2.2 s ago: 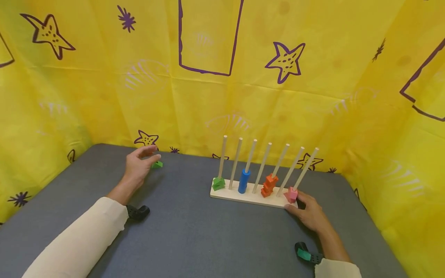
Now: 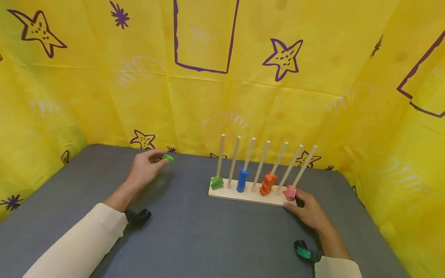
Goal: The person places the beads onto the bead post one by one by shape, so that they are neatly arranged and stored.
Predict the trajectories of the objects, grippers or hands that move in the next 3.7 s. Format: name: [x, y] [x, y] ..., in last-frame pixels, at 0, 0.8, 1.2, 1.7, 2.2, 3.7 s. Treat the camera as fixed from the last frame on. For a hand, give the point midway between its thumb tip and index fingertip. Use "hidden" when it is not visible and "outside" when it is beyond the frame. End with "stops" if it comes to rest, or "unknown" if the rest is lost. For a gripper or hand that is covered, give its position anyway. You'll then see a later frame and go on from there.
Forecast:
green triangular bead: [168, 158] [189, 137] [208, 127] [223, 129] [225, 138] [219, 169]
left hand: [164, 157] [185, 135] [204, 124] [220, 126] [222, 135] [217, 168]

